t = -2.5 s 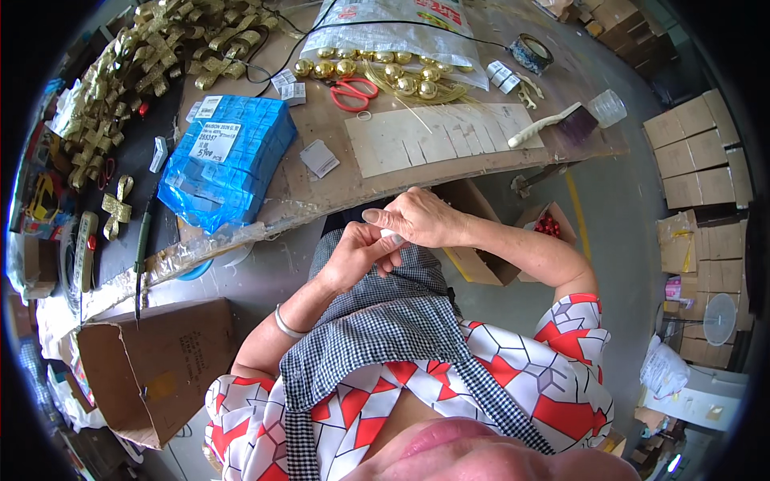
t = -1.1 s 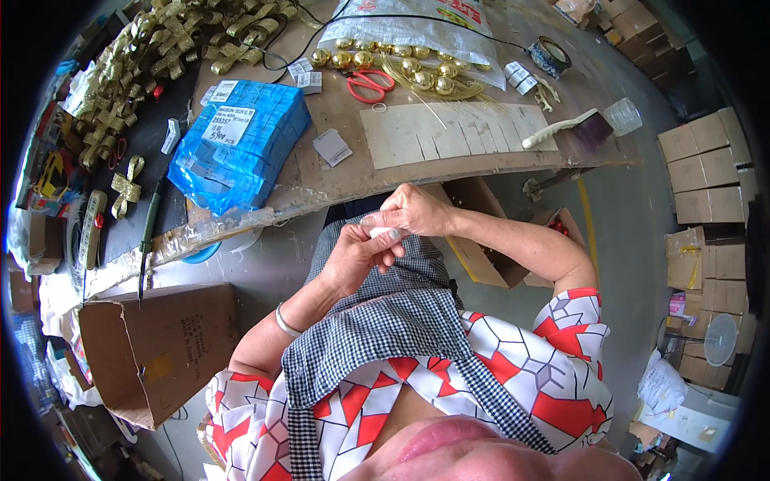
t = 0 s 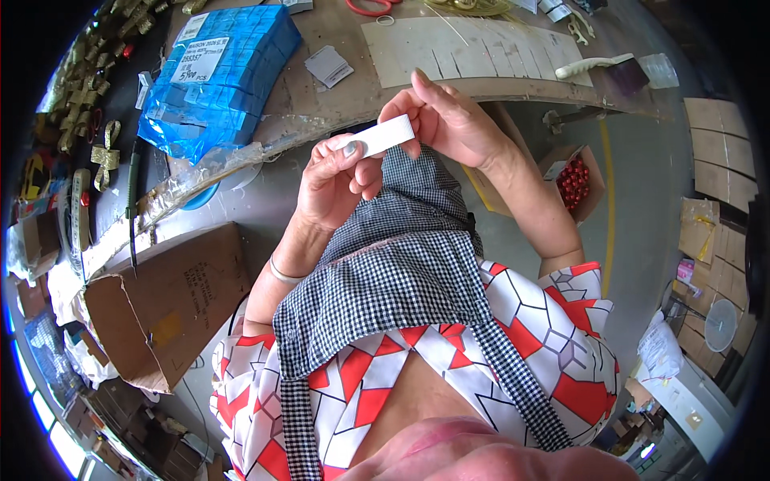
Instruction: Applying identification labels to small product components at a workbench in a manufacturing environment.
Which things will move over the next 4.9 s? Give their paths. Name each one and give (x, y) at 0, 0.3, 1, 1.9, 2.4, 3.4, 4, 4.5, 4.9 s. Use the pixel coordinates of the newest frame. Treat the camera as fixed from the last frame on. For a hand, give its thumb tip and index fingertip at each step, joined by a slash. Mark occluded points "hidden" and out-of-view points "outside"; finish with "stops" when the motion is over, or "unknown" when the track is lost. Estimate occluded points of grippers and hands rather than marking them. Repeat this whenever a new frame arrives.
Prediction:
left hand: (349, 143)/(377, 153) (345, 141)/(375, 151) (330, 132)/(361, 146) (331, 127)/(371, 142) (333, 135)/(365, 145) (339, 134)/(370, 142) (345, 133)/(374, 141) (347, 133)/(381, 136) (349, 134)/(377, 141)
right hand: (418, 74)/(386, 129) (411, 107)/(376, 123) (422, 87)/(372, 123) (417, 81)/(375, 121) (398, 109)/(381, 123) (405, 114)/(383, 120) stops

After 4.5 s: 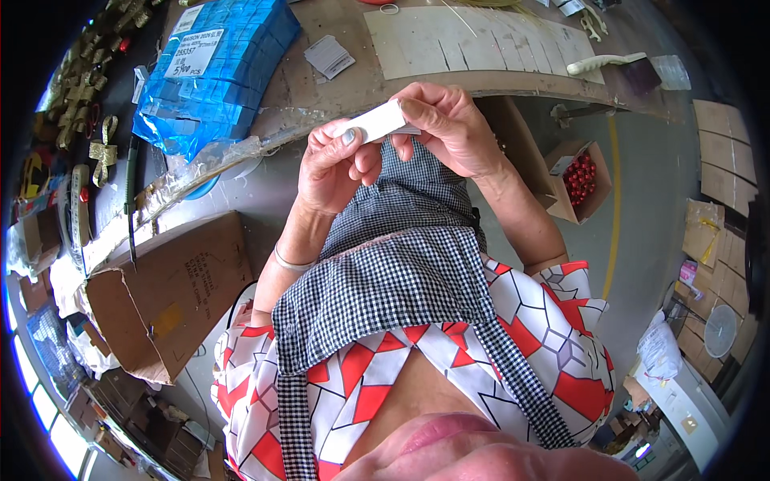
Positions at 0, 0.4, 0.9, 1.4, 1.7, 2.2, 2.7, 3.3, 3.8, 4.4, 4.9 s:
left hand: (347, 128)/(382, 130) (349, 129)/(379, 136) (352, 131)/(376, 140) (356, 131)/(378, 138) (353, 129)/(375, 139) (353, 128)/(376, 137) (352, 127)/(382, 133) (359, 127)/(380, 137) stops

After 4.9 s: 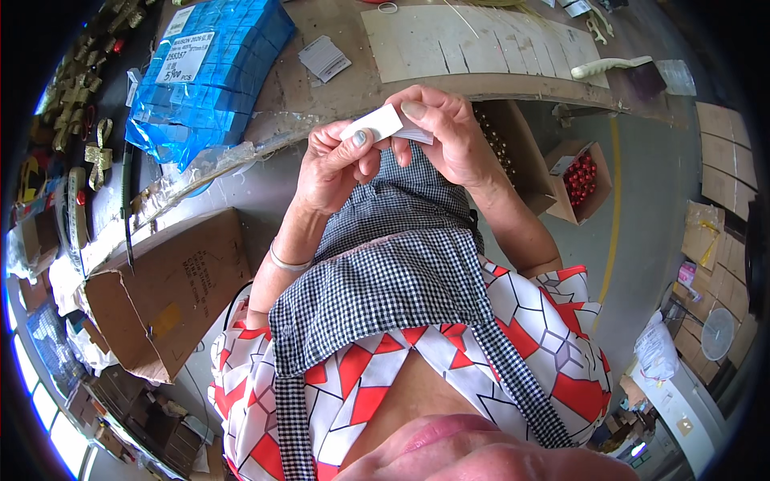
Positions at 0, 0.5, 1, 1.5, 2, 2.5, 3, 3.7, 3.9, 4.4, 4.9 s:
stack of white printed labels: (377, 124) (375, 126) (377, 130) (376, 130) (375, 128) (374, 126) (363, 101) (364, 96) (388, 106) (397, 105) (404, 104)
small fanned bunch of white labels: hidden hidden hidden hidden hidden hidden (419, 79) (477, 37) stops
left hand: (356, 132)/(384, 144) (358, 134)/(384, 143) (359, 135)/(381, 150) (360, 133)/(384, 146) (359, 132)/(383, 146) (360, 132)/(384, 146) (372, 106)/(382, 116) (366, 100)/(379, 111) (391, 112)/(399, 122) (397, 112)/(398, 125) (391, 116)/(393, 124)
right hand: (408, 108)/(383, 110) (403, 109)/(382, 112) (404, 112)/(383, 114) (403, 111)/(386, 115) (402, 111)/(384, 114) (403, 113)/(384, 115) (418, 83)/(410, 56) (492, 28)/(497, 17) (465, 61)/(463, 53) (412, 99)/(415, 100) (415, 111)/(418, 112)

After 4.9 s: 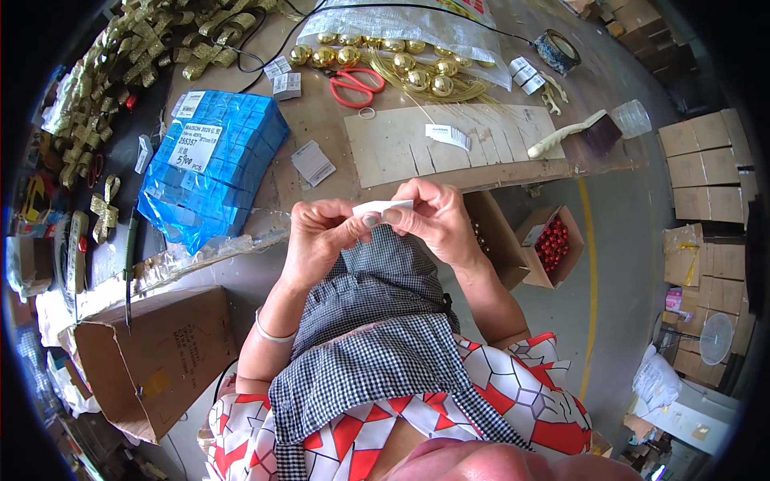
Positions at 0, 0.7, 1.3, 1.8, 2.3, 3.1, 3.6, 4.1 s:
stack of white printed labels: (383, 209) (376, 204) (372, 217) stops
left hand: (372, 220)/(374, 227) (361, 210)/(365, 220) (343, 217)/(352, 232) (342, 217)/(349, 234) (343, 217)/(352, 232) stops
right hand: (392, 216)/(395, 216) (381, 207)/(383, 207) (407, 209)/(374, 210) (402, 213)/(378, 207) (400, 211)/(377, 207) (397, 207)/(375, 200) stops

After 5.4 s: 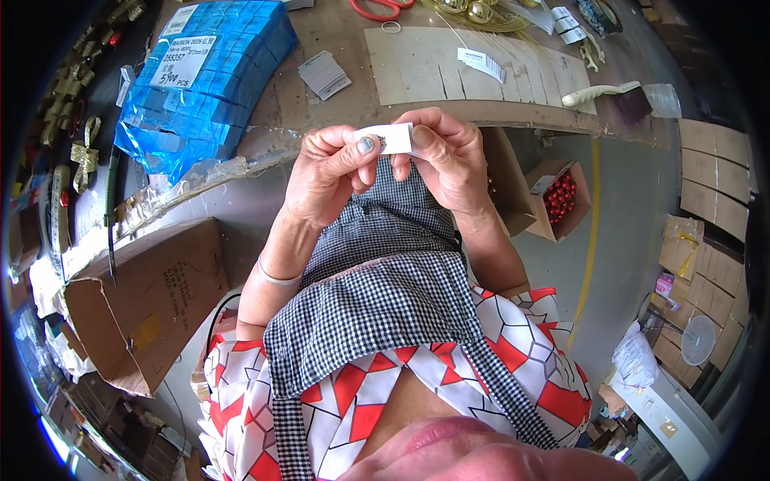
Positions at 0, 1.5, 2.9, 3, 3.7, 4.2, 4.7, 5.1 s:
stack of white printed labels: (389, 138) (389, 138) (390, 142) (388, 143) (396, 136) (417, 108) (419, 96) (476, 56)
left hand: (367, 137)/(372, 154) (372, 138)/(375, 160) (375, 145)/(375, 166) (375, 145)/(375, 166) (395, 148)/(393, 144) (400, 129)/(390, 111) (393, 120)/(390, 107) (322, 103)/(325, 91)
right hand: (420, 132)/(395, 123) (415, 131)/(393, 122) (412, 134)/(394, 126) (409, 135)/(391, 127) (404, 145)/(406, 137) (420, 125)/(426, 115) (429, 119)/(429, 107) (483, 58)/(485, 43)

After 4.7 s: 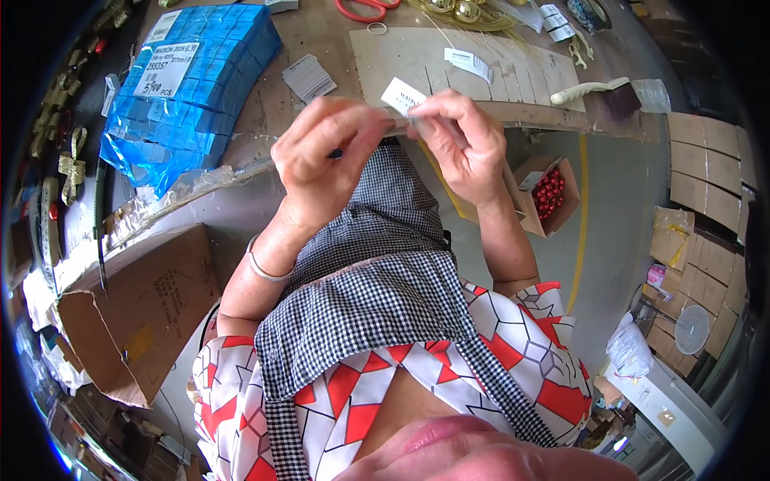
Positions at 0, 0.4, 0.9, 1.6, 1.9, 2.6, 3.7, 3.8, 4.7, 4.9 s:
stack of white printed labels: (405, 99) (463, 55) (463, 54) (463, 53) (461, 58) hidden (394, 52) (388, 60) (383, 79) (381, 82)
left hand: (380, 124)/(377, 111) (307, 108)/(310, 96) (294, 96)/(285, 73) (299, 65)/(296, 50) (298, 64)/(294, 46) (288, 59)/(290, 46) (377, 99)/(360, 57) (378, 105)/(362, 60) (372, 92)/(370, 75) (369, 96)/(369, 81)
right hand: (416, 122)/(416, 110) (469, 58)/(472, 42) (477, 57)/(473, 35) (462, 49)/(469, 31) (449, 57)/(454, 41) (417, 63)/(418, 47) (394, 53)/(402, 45) (389, 64)/(396, 56) (391, 84)/(385, 69) (390, 88)/(384, 73)

